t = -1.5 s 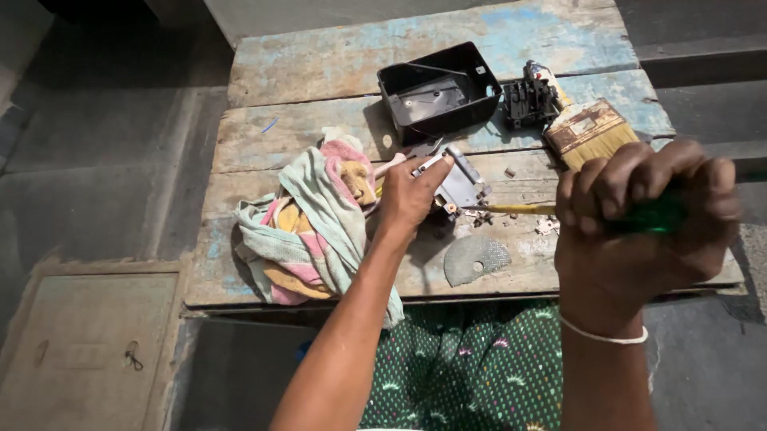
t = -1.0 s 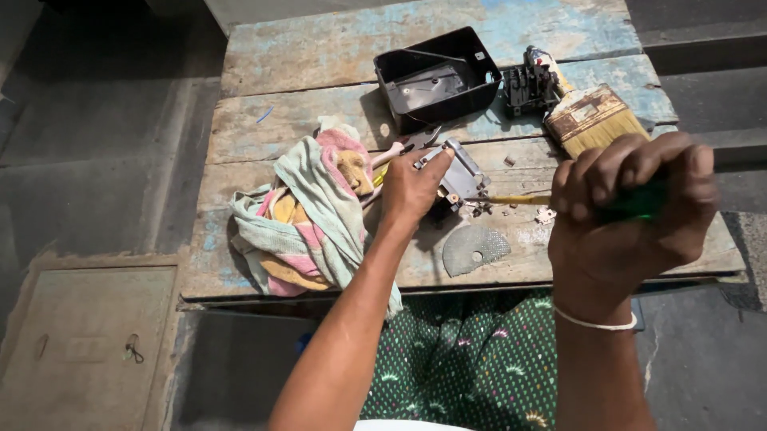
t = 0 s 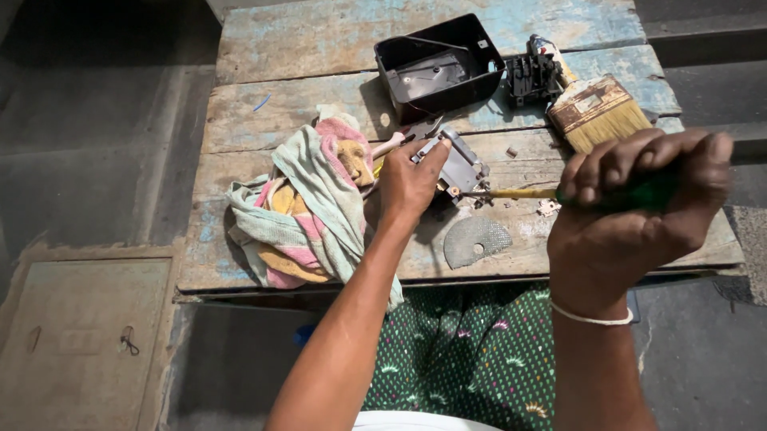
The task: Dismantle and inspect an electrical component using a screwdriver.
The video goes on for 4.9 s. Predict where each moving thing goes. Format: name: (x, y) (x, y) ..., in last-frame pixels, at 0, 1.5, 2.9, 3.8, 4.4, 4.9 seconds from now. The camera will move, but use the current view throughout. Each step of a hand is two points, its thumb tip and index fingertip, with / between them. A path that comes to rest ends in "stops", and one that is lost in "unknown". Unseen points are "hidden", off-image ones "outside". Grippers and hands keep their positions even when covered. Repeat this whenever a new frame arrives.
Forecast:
green-handled screwdriver with yellow shaft: (567, 194) (536, 185) (550, 190) (540, 169) (538, 167) (523, 175)
black electrical contactor with gray base: (452, 169) (431, 166) (433, 165) stops
left hand: (447, 144)/(436, 147) (429, 145)/(404, 138) (431, 145)/(405, 139) (431, 147)/(408, 141) stops
right hand: (715, 163)/(636, 194) (545, 184)/(579, 154) (572, 189)/(627, 158) (557, 156)/(598, 131) (546, 141)/(582, 107) (538, 162)/(581, 133)

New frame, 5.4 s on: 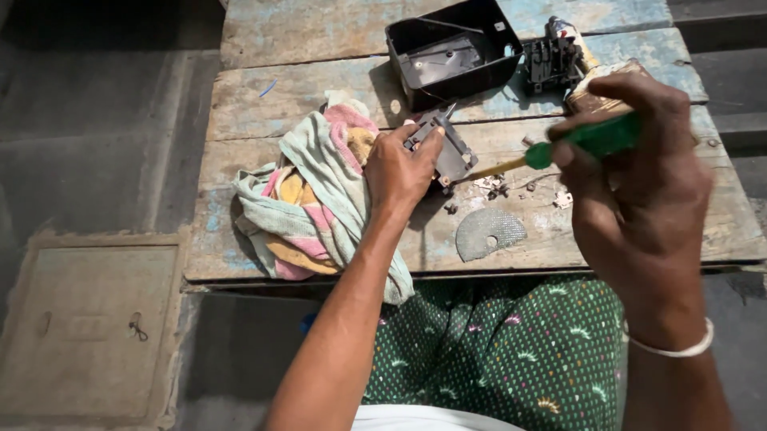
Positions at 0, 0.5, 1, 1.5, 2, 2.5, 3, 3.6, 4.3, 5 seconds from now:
green-handled screwdriver with yellow shaft: (542, 156) (545, 166) (567, 176) (560, 169) (557, 168) (546, 179) (541, 171) (569, 145) (561, 130) (555, 137)
left hand: (439, 132)/(419, 128) (441, 132)/(417, 128) (442, 129)/(418, 124) (437, 134)/(414, 128) (438, 132)/(412, 127) (438, 133)/(414, 128) (439, 133)/(418, 127) (448, 130)/(415, 125) (453, 125)/(419, 119) (454, 126)/(425, 120)
right hand: (556, 135)/(590, 107) (556, 141)/(606, 111) (581, 173)/(629, 139) (580, 163)/(631, 138) (580, 165)/(627, 137) (567, 186)/(615, 145) (572, 185)/(603, 152) (617, 140)/(651, 112) (584, 128)/(616, 70) (570, 141)/(592, 75)

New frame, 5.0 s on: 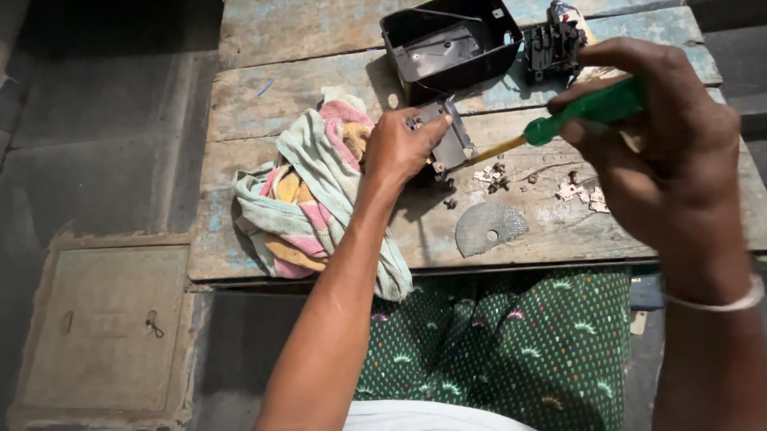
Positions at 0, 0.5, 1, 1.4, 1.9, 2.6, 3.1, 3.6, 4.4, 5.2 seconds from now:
green-handled screwdriver with yellow shaft: (543, 131) (546, 130) (541, 136) (534, 132) (536, 135) (528, 137) (562, 147) (559, 147) (548, 145) (532, 141)
left hand: (450, 122)/(422, 116) (450, 123)/(420, 117) (448, 124)/(420, 119) (450, 127)/(432, 122) (450, 124)/(421, 115) (449, 127)/(422, 117) (457, 128)/(436, 125) (458, 133)/(431, 124) (457, 133)/(430, 123) (453, 128)/(428, 119)
right hand: (558, 134)/(579, 65) (564, 102)/(605, 67) (555, 106)/(592, 55) (549, 97)/(590, 54) (551, 130)/(575, 76) (546, 134)/(572, 77) (602, 133)/(639, 95) (594, 136)/(624, 111) (578, 131)/(615, 78) (541, 140)/(581, 88)

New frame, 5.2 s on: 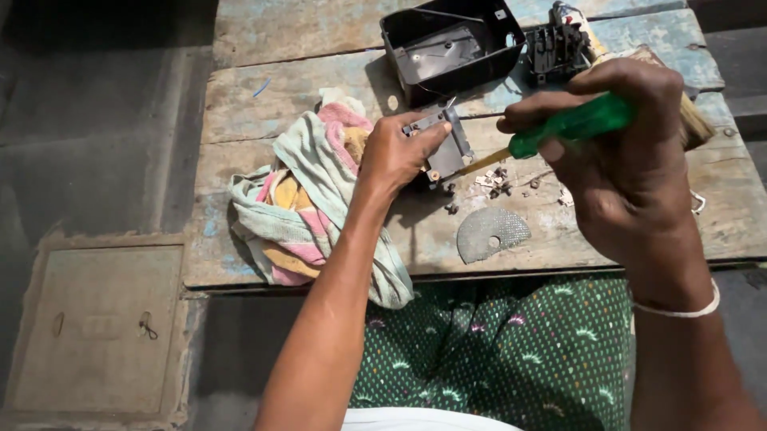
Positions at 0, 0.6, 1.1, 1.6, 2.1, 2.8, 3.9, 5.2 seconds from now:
green-handled screwdriver with yellow shaft: (530, 144) (501, 140) (503, 135) (557, 143) (553, 143) (549, 146) (539, 145) (559, 113)
right hand: (538, 142)/(580, 90) (606, 60)/(580, 141) (627, 39)/(569, 113) (693, 76)/(629, 132) (668, 87)/(616, 137) (682, 84)/(617, 138) (629, 91)/(595, 128) (725, 68)/(638, 92)

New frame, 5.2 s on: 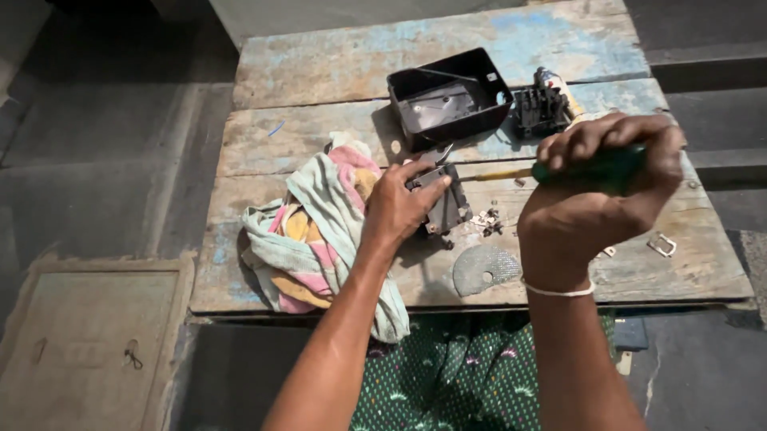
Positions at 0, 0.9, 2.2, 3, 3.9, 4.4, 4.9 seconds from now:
green-handled screwdriver with yellow shaft: (544, 171) (535, 164) (515, 174) (496, 173) (506, 182) (562, 177) (613, 167)
black electrical contactor with gray base: (440, 200) (441, 202) (438, 200) (440, 203) (443, 203) (451, 211) (486, 171)
left hand: (448, 183)/(429, 166) (448, 183)/(431, 165) (441, 183)/(429, 166) (446, 184)/(433, 167) (450, 187)/(438, 164) (468, 201)/(452, 174) (509, 183)/(505, 123)
right hand: (678, 147)/(610, 159) (662, 152)/(599, 164) (639, 147)/(580, 173) (606, 146)/(565, 170) (621, 173)/(562, 194) (696, 103)/(641, 153) (709, 99)/(689, 136)

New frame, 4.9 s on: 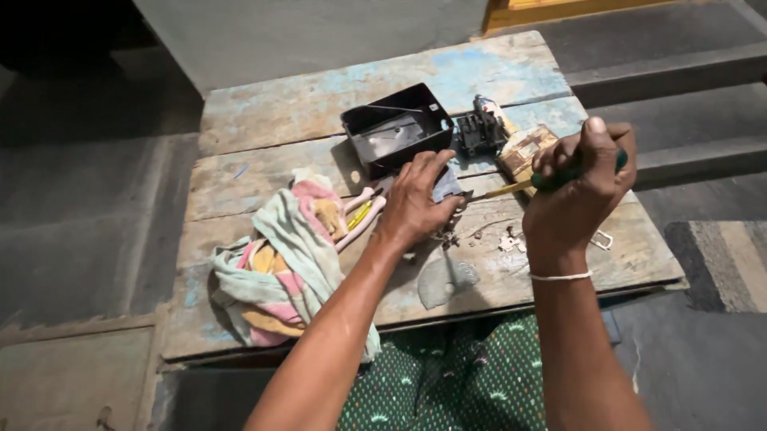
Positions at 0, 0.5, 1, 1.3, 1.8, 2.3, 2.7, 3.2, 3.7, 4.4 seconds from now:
green-handled screwdriver with yellow shaft: (539, 182) (527, 183) (505, 222) (500, 229) (498, 241) (487, 238) (487, 239) (497, 241) (511, 245) (508, 258)
black electrical contactor with gray base: (441, 194) (439, 190) (439, 185) (435, 192) (433, 206) (430, 212) (430, 213) (424, 209) (426, 207) (400, 206)
left hand: (463, 203)/(452, 150) (447, 216)/(420, 158) (428, 210)/(425, 155) (422, 201)/(438, 164) (429, 218)/(427, 185) (423, 198)/(410, 189) (427, 199)/(411, 189) (430, 236)/(409, 174) (427, 232)/(408, 180) (417, 225)/(373, 187)
right hand: (601, 120)/(594, 152) (563, 122)/(570, 130) (475, 150)/(475, 154) (463, 160)/(462, 168) (451, 185)/(455, 184) (432, 195)/(450, 199) (433, 197)/(450, 196) (445, 195)/(455, 200) (492, 178)/(490, 180) (480, 200)/(487, 186)

